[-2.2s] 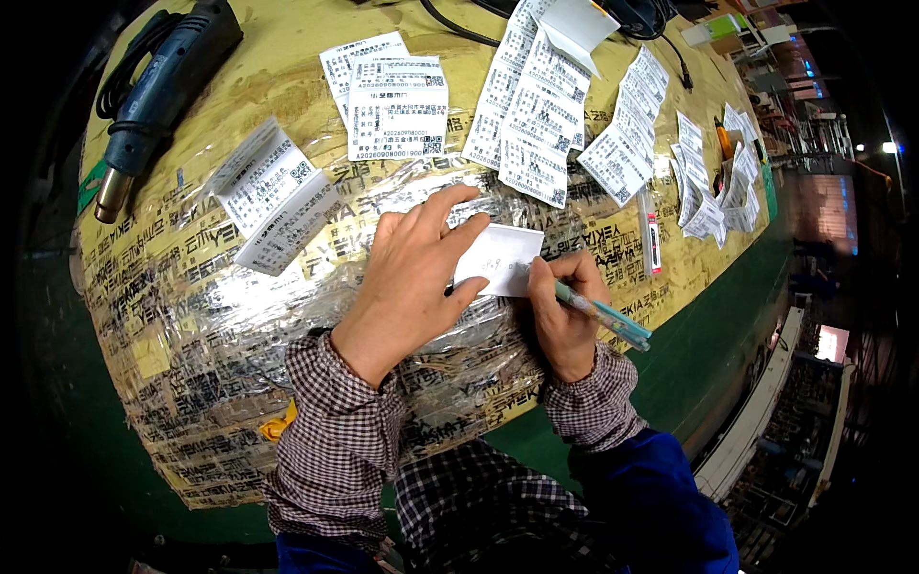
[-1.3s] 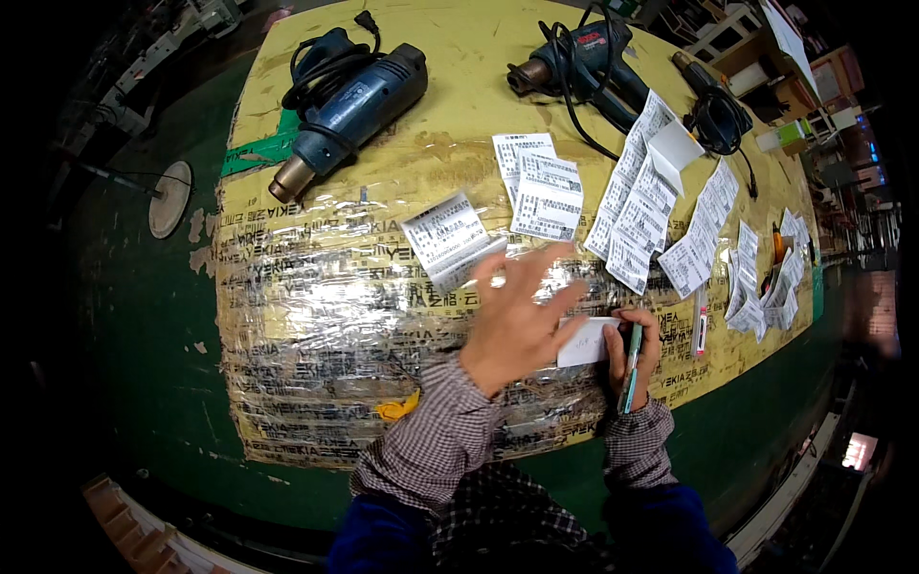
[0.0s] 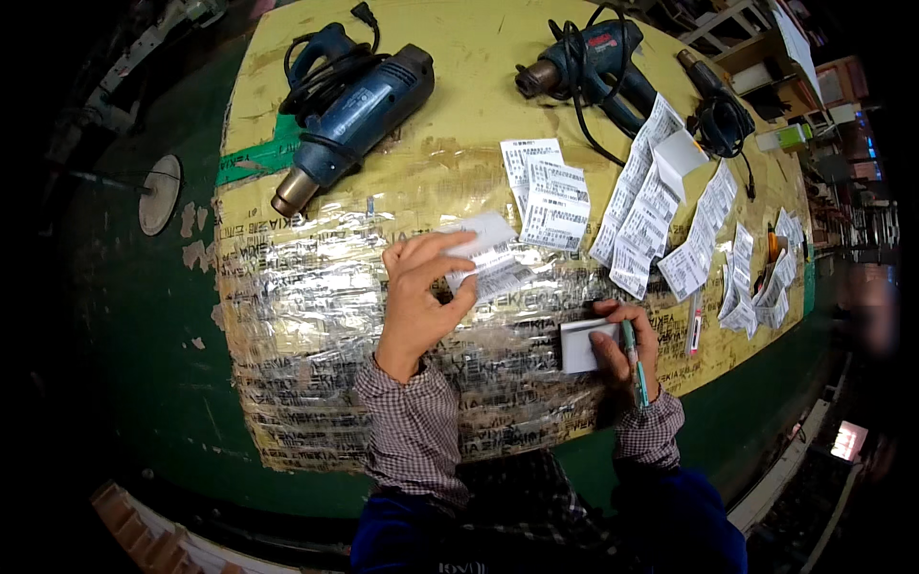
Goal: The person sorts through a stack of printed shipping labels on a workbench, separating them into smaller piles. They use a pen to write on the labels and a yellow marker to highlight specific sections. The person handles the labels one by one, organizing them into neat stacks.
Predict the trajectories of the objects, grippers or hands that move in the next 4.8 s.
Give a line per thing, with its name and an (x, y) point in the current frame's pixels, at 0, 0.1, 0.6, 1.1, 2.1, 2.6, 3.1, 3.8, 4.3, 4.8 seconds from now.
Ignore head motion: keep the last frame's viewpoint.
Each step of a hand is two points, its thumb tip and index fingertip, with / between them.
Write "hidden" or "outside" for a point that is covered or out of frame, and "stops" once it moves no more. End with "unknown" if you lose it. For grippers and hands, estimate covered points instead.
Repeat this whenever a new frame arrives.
teal pen: (635, 362) (632, 369) (683, 366) (600, 298) (459, 291) (473, 273) (706, 320) (678, 395) (585, 475) (536, 269)
folded label stack with handwriting: (589, 346) (589, 339) (623, 317) (525, 273) (436, 262) (475, 295) (402, 267) (433, 240) (423, 257) (425, 250)
short folded strip of printed labels: (485, 258) (484, 259) (487, 241) (476, 227) hidden hidden hidden hidden hidden hidden
long strip of printed labels: (699, 232) (699, 232) (699, 232) (699, 232) (699, 232) (699, 232) (699, 232) (668, 290) (593, 340) (533, 391)
left hand: (471, 282)/(472, 268) (463, 277)/(462, 252) (495, 287)/(450, 229) (461, 245)/(455, 222) (450, 257)/(433, 212) (502, 284)/(470, 248) (434, 233)/(417, 273) (490, 253)/(442, 195) (387, 268)/(358, 247) (432, 270)/(397, 236)
right hand: (596, 335)/(612, 322) (593, 344)/(614, 327) (651, 319)/(675, 320) (551, 262)/(563, 253) (447, 236)/(455, 220) (463, 214)/(491, 210) (713, 287)/(720, 296) (664, 353)/(687, 356) (566, 436)/(596, 429) (457, 254)/(454, 248)

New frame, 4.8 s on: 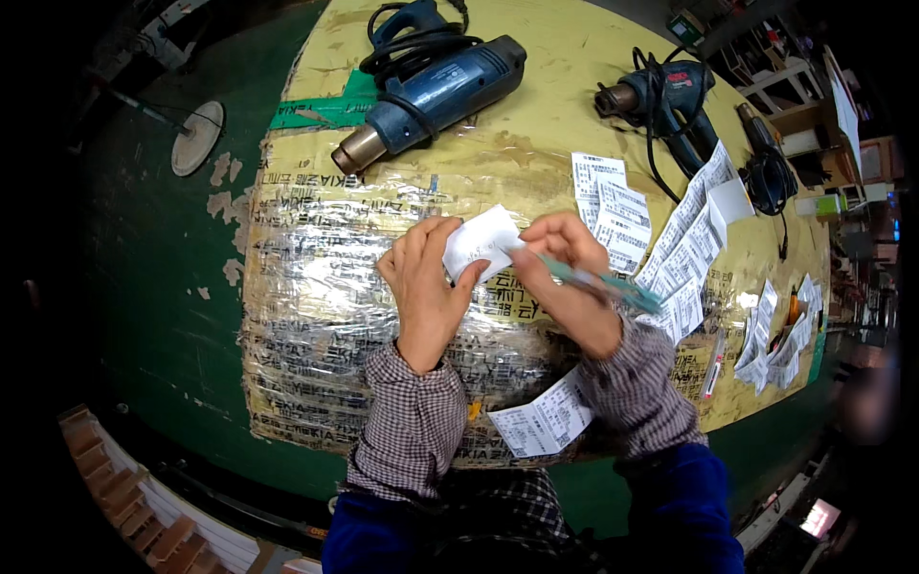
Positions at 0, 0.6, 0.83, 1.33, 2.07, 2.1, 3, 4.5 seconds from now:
teal pen: (596, 283) (557, 256) (556, 258) (558, 261) (561, 266) (561, 266) (733, 402) (662, 411)
long strip of printed labels: (582, 395) (582, 395) (582, 395) (582, 395) (582, 395) (582, 395) (582, 395) (621, 357)
left hand: (482, 266)/(456, 223) (475, 265)/(460, 229) (475, 267)/(460, 230) (475, 268)/(460, 230) (474, 268)/(461, 230) (474, 268)/(461, 230) (537, 340)/(570, 332) (570, 391)/(571, 347)
right hand: (523, 251)/(519, 245) (488, 235)/(504, 239) (487, 235)/(505, 242) (489, 238)/(509, 247) (491, 241)/(513, 251) (492, 240)/(514, 251) (737, 361)/(719, 352) (640, 380)/(661, 369)

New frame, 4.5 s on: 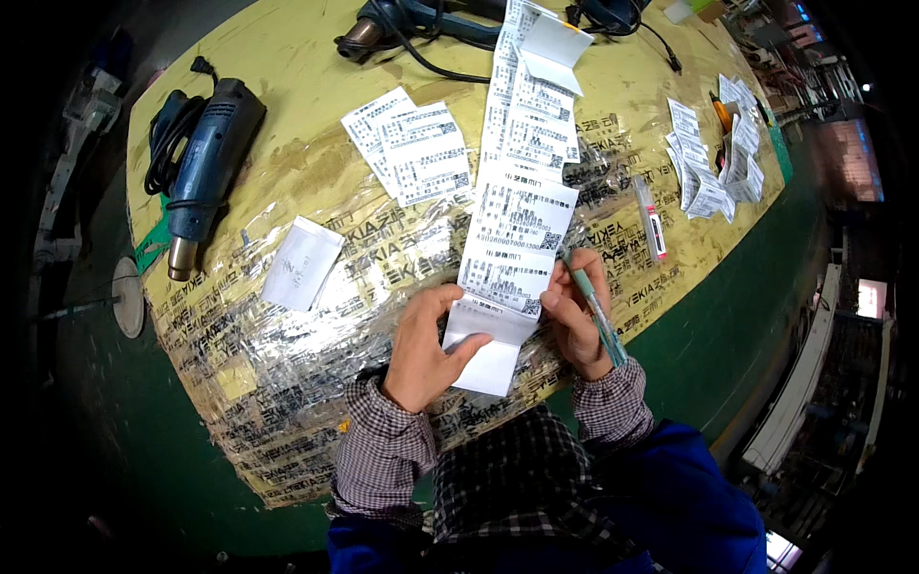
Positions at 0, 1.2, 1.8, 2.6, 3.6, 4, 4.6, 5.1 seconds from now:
teal pen: (596, 313) (567, 305) (540, 340) (535, 332) (513, 276) (511, 275) (510, 277) (527, 271)
long strip of printed labels: (510, 280) (455, 278) (442, 315) (446, 314) (448, 305) (448, 301) stops
left hand: (484, 339)/(457, 296) (436, 307)/(437, 295) (445, 349)/(433, 297) (443, 343)/(431, 293) (460, 338)/(413, 256) (458, 336)/(418, 263) (456, 327)/(420, 261) (447, 312)/(418, 259)
right hand: (547, 293)/(571, 266) (501, 282)/(531, 257) (485, 353)/(509, 300) (482, 360)/(500, 303) (450, 264)/(474, 243) (448, 265)/(472, 242) (447, 266)/(472, 243) (462, 257)/(477, 247)

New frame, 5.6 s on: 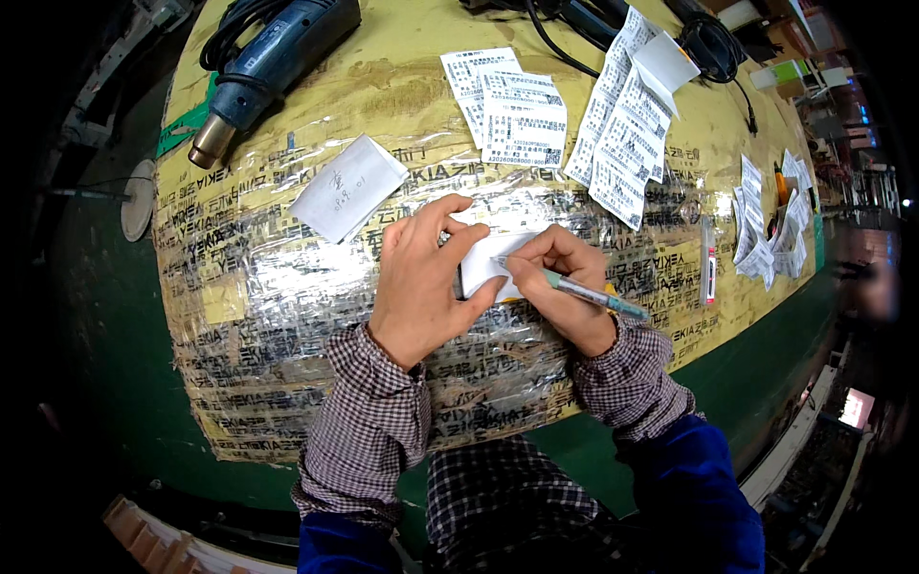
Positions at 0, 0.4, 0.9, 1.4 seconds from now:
left hand: (487, 279)/(488, 229) (489, 294)/(491, 235) stops
right hand: (513, 266)/(515, 264) (501, 271)/(519, 276) (504, 270)/(522, 275) (515, 266)/(537, 277)

